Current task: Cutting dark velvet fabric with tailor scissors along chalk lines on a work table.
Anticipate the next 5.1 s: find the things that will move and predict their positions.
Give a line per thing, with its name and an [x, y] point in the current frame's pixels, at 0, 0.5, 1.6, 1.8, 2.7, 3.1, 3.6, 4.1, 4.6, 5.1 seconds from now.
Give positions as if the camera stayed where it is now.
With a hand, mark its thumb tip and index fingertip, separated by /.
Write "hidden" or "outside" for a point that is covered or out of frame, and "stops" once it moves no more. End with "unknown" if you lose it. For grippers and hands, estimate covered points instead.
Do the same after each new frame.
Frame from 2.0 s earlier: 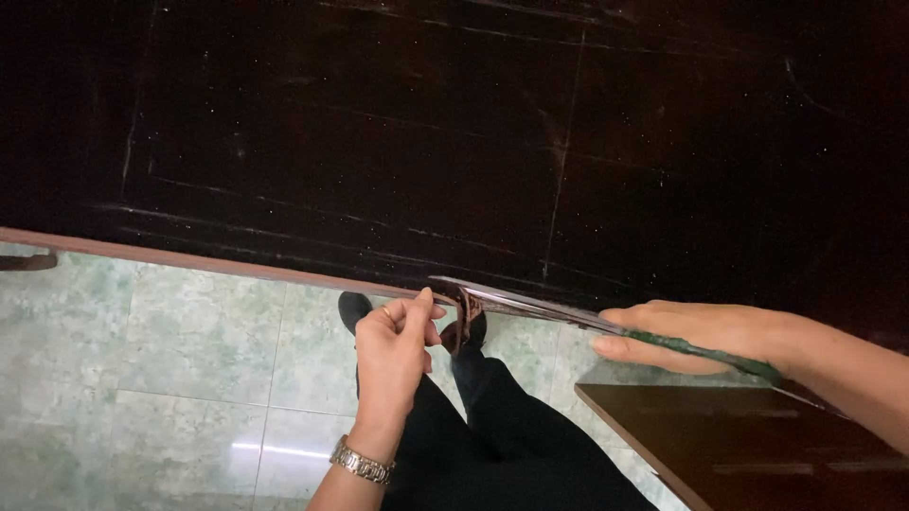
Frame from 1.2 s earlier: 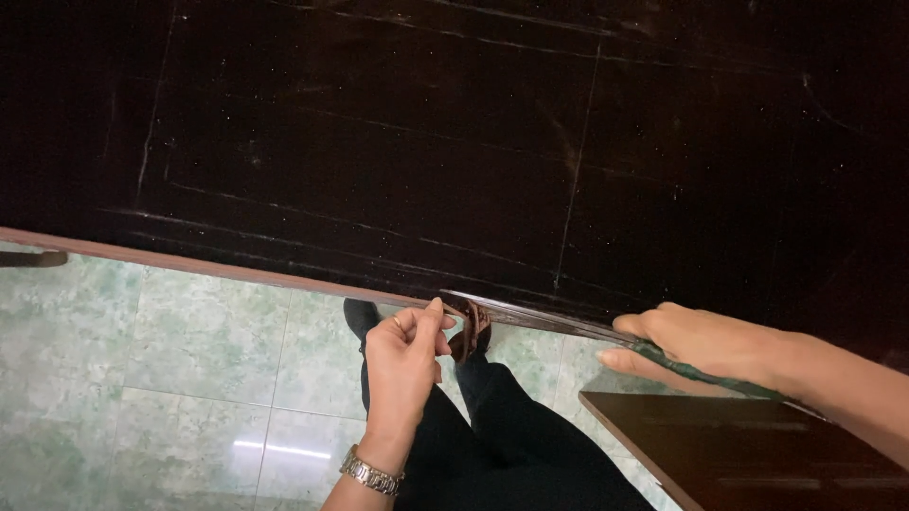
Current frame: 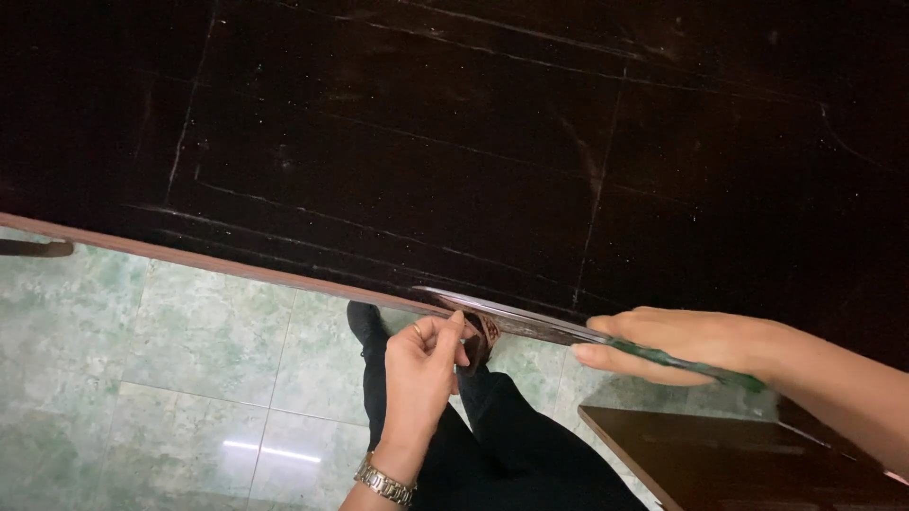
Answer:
green-handled tailor scissors: [589, 335] [576, 329] [553, 322] [550, 317] [511, 307] [486, 301] [478, 298] [447, 292] [430, 285] [412, 282]
left hand: [459, 314]/[469, 347] [461, 314]/[458, 359] [461, 316]/[462, 354] [462, 317]/[465, 352] [461, 318]/[468, 352] [455, 331]/[468, 352] [460, 322]/[470, 349] [454, 325]/[456, 364] stops
right hand: [575, 354]/[626, 367] [560, 349]/[612, 361] [532, 341]/[585, 354] [534, 337]/[587, 348] [491, 324]/[551, 335] [461, 317]/[522, 332] [453, 318]/[521, 321] [426, 309]/[492, 322] [407, 303]/[476, 309] [389, 302]/[455, 320]

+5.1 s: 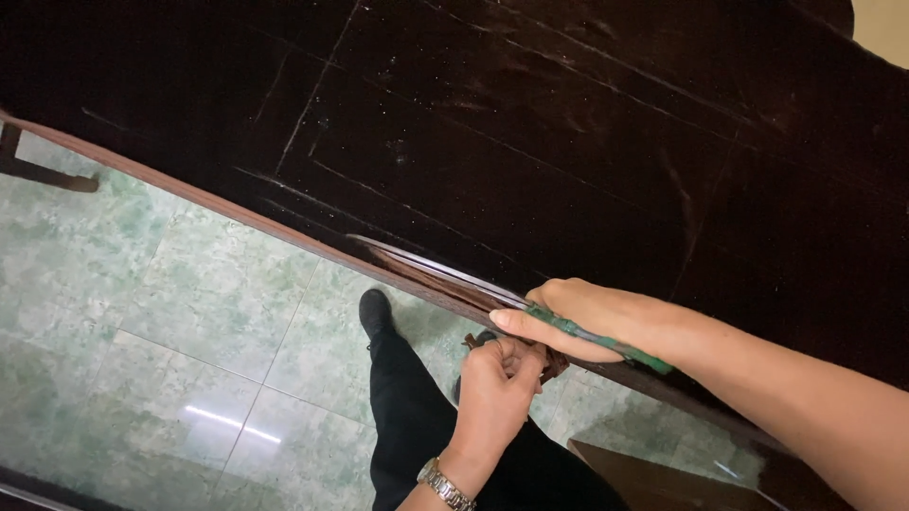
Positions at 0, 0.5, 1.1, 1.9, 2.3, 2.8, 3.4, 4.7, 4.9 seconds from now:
green-handled tailor scissors: [514, 301] [493, 290] [482, 284] [450, 271] [425, 257] [421, 255] [395, 241] [592, 194] [595, 161]
long brown fabric offcut strips: [548, 361] [552, 359] [555, 358] [556, 355] [557, 354] [558, 354] [555, 352] [401, 292] [382, 282]
left hand: [539, 345]/[538, 384] [538, 346]/[537, 382] [536, 349]/[544, 376] [540, 345]/[539, 376] [540, 344]/[536, 382] [540, 341]/[533, 385] [543, 342]/[536, 379] [482, 156]/[530, 176] [482, 103]/[520, 126]
right hand: [492, 317]/[549, 346] [463, 305]/[540, 336] [456, 300]/[523, 324] [418, 282]/[487, 304] [394, 273]/[471, 282] [393, 268]/[464, 277] [362, 251]/[438, 261] [541, 289]/[536, 288] [535, 266]/[548, 268]

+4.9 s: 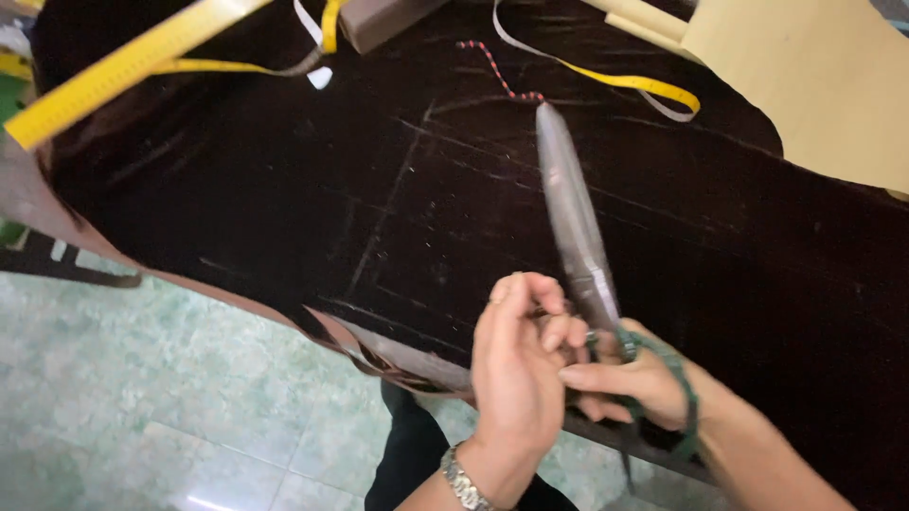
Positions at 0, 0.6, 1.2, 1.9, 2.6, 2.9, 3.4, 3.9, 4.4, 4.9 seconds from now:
green-handled tailor scissors: [596, 298] [673, 146] [553, 229] [426, 305] [395, 329] [380, 358] [366, 387] [364, 393] [264, 431] [211, 458]
long brown fabric offcut strips: [447, 390] [605, 222] [527, 246] stops
left hand: [523, 282]/[548, 295] [577, 223]/[583, 188] [306, 127]/[312, 84] [275, 166]/[295, 116] [316, 221]/[347, 174] [301, 235]/[333, 185] [299, 255]/[333, 205] [375, 127]/[401, 85] [266, 242]/[288, 246] [242, 269]/[267, 272]
right hand: [563, 376]/[572, 375] [630, 199]/[660, 202] [526, 233]/[526, 270] [400, 300]/[402, 323] [371, 317]/[372, 339] [364, 344]/[352, 374] [346, 376]/[342, 414] [344, 380]/[335, 416] [221, 474]/[263, 444] [204, 458]/[149, 474]

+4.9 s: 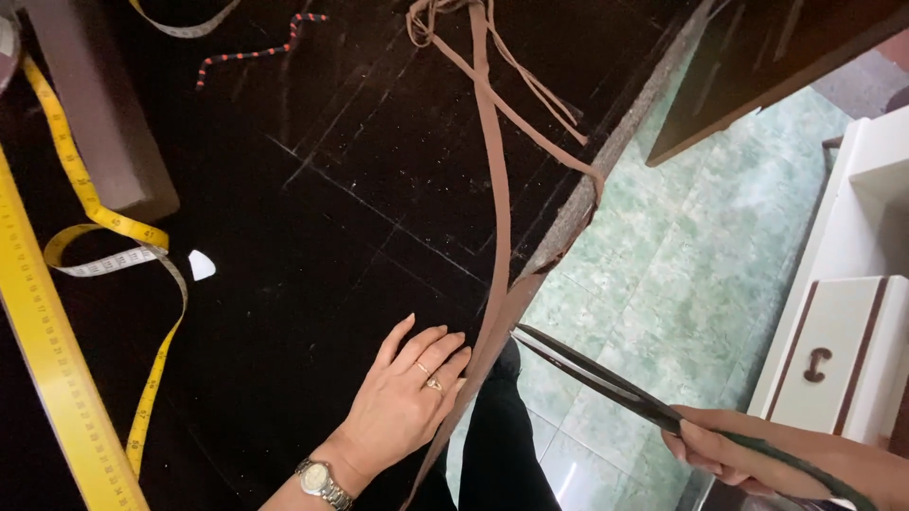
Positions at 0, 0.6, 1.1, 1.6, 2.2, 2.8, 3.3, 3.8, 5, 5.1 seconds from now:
green-handled tailor scissors: [668, 417] [625, 414] [617, 410] [620, 408] [627, 414] [665, 420] [762, 364] hidden [813, 223] [814, 224]
long brown fabric offcut strips: [484, 91] [484, 91] [484, 91] [484, 91] [484, 91] [484, 91] [491, 97] [479, 99] [479, 117] [480, 118]
left hand: [462, 379]/[470, 352] [471, 388]/[485, 355] [469, 388]/[485, 352] [470, 387]/[485, 349] [472, 384]/[485, 349] [477, 340]/[482, 316] [552, 226]/[545, 200] [505, 196]/[496, 174] [489, 122]/[504, 121] [487, 123]/[502, 122]
right hand: [671, 422]/[674, 479] [638, 442]/[618, 433] [605, 428]/[631, 454] [608, 425]/[640, 449] [658, 421]/[686, 445] [677, 463]/[643, 412] [675, 447]/[645, 372] unknown

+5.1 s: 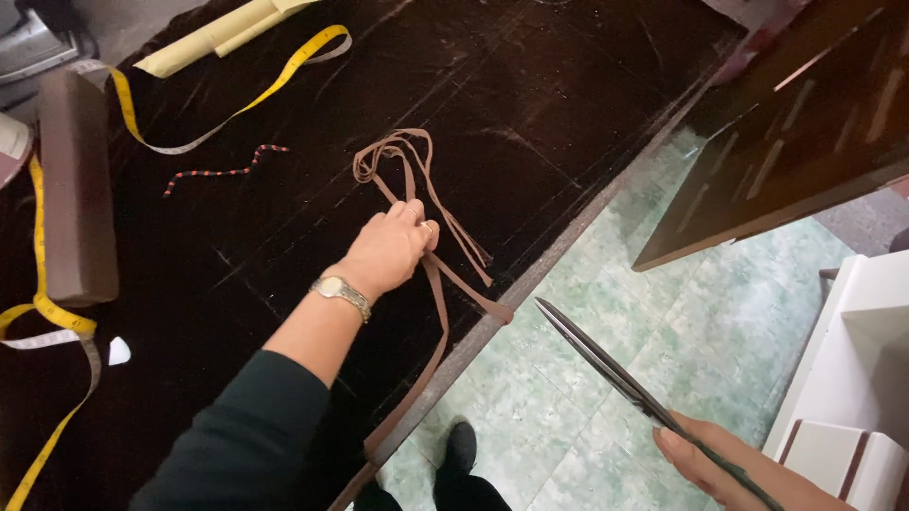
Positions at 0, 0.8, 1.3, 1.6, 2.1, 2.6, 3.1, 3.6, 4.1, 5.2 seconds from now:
green-handled tailor scissors: [660, 413] [690, 360] [699, 206] [834, 107] outside outside outside outside outside [681, 74]
long brown fabric offcut strips: [423, 234] [470, 218] [613, 211] [646, 192] [610, 27] outside outside outside outside outside
left hand: [410, 251]/[424, 251] [501, 191]/[511, 182] [679, 225]/[685, 180] [696, 218]/[667, 205] outside/[585, 12] outside outside outside outside [309, 171]/[305, 164]
right hand: outside/[657, 419] [658, 377]/[678, 388] [646, 239]/[656, 227] [756, 136]/[772, 133] outside outside outside outside outside [669, 100]/[681, 102]

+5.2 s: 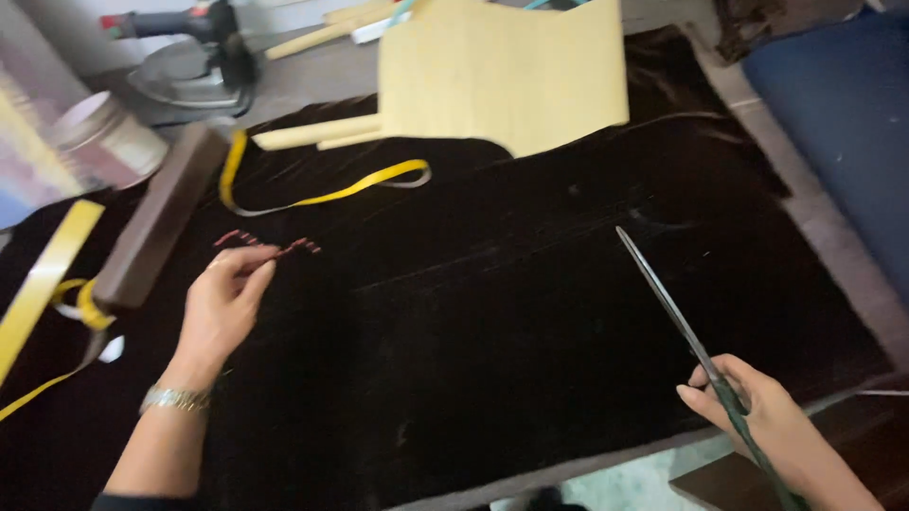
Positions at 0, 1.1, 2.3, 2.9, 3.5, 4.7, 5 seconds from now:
green-handled tailor scissors: [710, 372] outside [282, 500] [309, 496] [301, 503] outside outside
yellow and white tape measure: [249, 213] [249, 213] [249, 213] [223, 180] [200, 187] stops
left hand: [272, 267]/[279, 257] [90, 282]/[106, 266] [227, 252]/[222, 209] [272, 225]/[282, 188] [264, 227]/[277, 193] [143, 402]/[157, 349] [131, 441]/[137, 383]
right hand: [680, 391]/[694, 402] outside [258, 495]/outside [284, 500]/outside [279, 499]/outside outside outside

